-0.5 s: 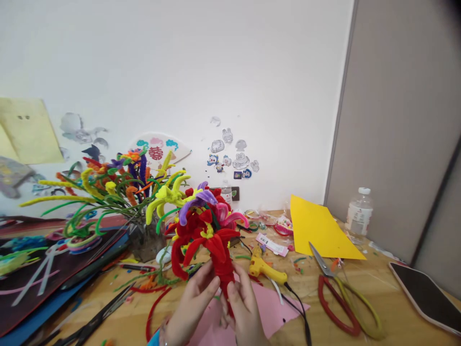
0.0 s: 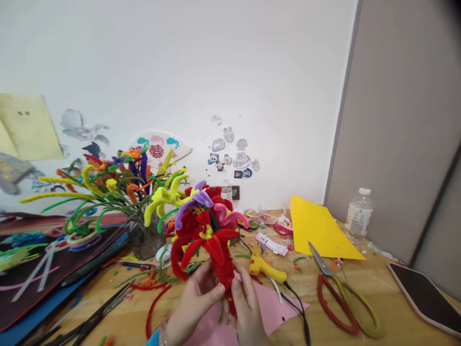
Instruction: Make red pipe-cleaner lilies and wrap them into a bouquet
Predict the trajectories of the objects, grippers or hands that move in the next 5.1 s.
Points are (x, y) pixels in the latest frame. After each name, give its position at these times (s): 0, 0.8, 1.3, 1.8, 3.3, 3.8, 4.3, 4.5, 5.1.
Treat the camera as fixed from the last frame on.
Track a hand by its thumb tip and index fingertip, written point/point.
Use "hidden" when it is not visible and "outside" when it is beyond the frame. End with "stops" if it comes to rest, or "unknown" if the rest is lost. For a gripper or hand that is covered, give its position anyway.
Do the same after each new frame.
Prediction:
red-wrapped pipe-cleaner flower bouquet: (209, 235) (209, 238) (225, 223) (229, 224) (223, 222) (227, 218) (225, 220) (221, 216) (211, 213)
yellow hot glue gun: (266, 268) (266, 268) (266, 268) (266, 268) (266, 268) (266, 268) (266, 268) (257, 262) (265, 251)
left hand: (226, 286)/(226, 256) (217, 272)/(219, 257) (221, 286)/(227, 288) (228, 280)/(238, 281) unknown
right hand: (235, 277)/(229, 265) (239, 270)/(224, 280) (248, 261)/(237, 273) (237, 271)/(228, 264) (231, 270)/(227, 271) (234, 273)/(226, 276) (236, 268)/(229, 262) (261, 265)/(257, 253) (268, 256)/(270, 252)

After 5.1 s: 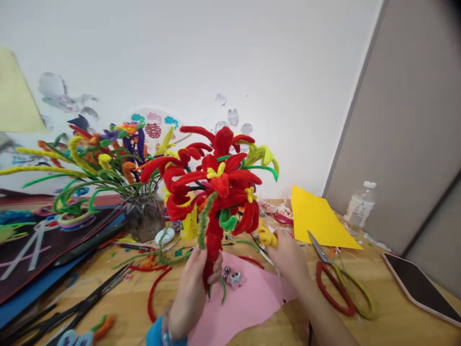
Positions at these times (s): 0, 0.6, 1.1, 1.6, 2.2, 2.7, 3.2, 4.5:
red-wrapped pipe-cleaner flower bouquet: (216, 197) (205, 188) (205, 186) (198, 188) (200, 185) (200, 185) (201, 185) (206, 190)
yellow hot glue gun: (268, 237) (259, 266) (253, 269) (252, 281) (247, 282) (248, 281) (249, 282) (312, 244)
left hand: (210, 243)/(211, 260) (200, 240)/(204, 251) (200, 241)/(200, 256) (196, 240)/(197, 255) (196, 240)/(199, 254) (195, 241)/(199, 256) (197, 240)/(198, 254) (196, 241)/(203, 255)
right hand: (270, 242)/(272, 239) (251, 271)/(252, 275) (242, 274)/(246, 281) (244, 278)/(245, 277) (242, 280)/(246, 278) (242, 278)/(247, 279) (242, 279)/(247, 280) (295, 245)/(291, 239)

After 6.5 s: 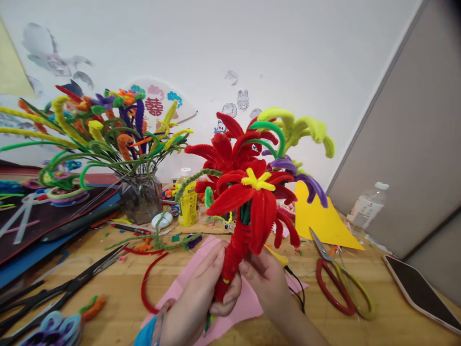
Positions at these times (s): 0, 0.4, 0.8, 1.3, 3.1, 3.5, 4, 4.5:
red-wrapped pipe-cleaner flower bouquet: (248, 194) (249, 194) (230, 181) (228, 187) (243, 194) (247, 194) stops
left hand: (227, 251)/(236, 262) (226, 248)/(235, 259) (223, 249)/(228, 279) (221, 247)/(229, 268) (229, 263)/(233, 256) (239, 268)/(238, 251) (237, 265)/(238, 254) (237, 265)/(237, 250)
right hand: (237, 264)/(234, 245) (235, 267)/(236, 239) (265, 237)/(267, 263) (232, 263)/(233, 254) (236, 265)/(238, 258) stops

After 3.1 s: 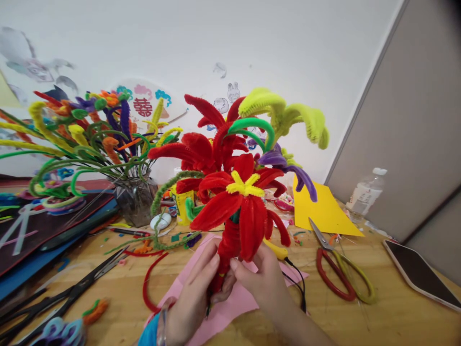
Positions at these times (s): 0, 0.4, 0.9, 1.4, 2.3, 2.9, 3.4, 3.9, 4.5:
left hand: (224, 259)/(229, 253) (234, 264)/(234, 247) (232, 261)/(234, 251) stops

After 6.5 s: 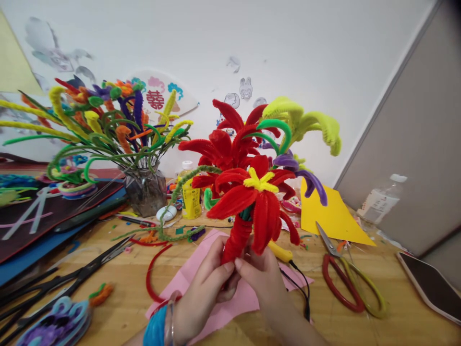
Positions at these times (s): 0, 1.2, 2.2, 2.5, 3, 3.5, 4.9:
left hand: (239, 262)/(240, 255) (240, 259)/(237, 260) (236, 264)/(236, 260) (235, 263)/(239, 258) (238, 260)/(240, 257) (236, 264)/(238, 251) (237, 258)/(236, 244)

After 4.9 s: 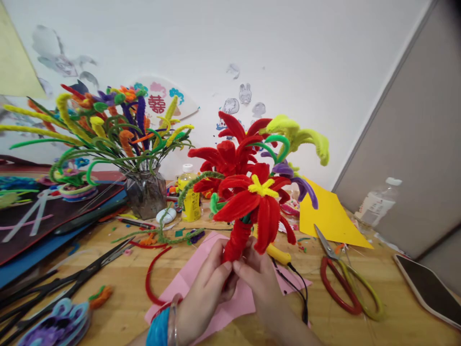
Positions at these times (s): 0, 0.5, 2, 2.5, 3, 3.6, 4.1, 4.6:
red-wrapped pipe-cleaner flower bouquet: (249, 190) (253, 195) (258, 208) (264, 205) (265, 206) (277, 215) stops
right hand: (230, 263)/(233, 246) (233, 265)/(234, 246) (250, 237)/(245, 229) (270, 228)/(257, 223) (265, 231)/(253, 231) (277, 231)/(260, 234) (286, 232)/(264, 244) (288, 235)/(260, 232)

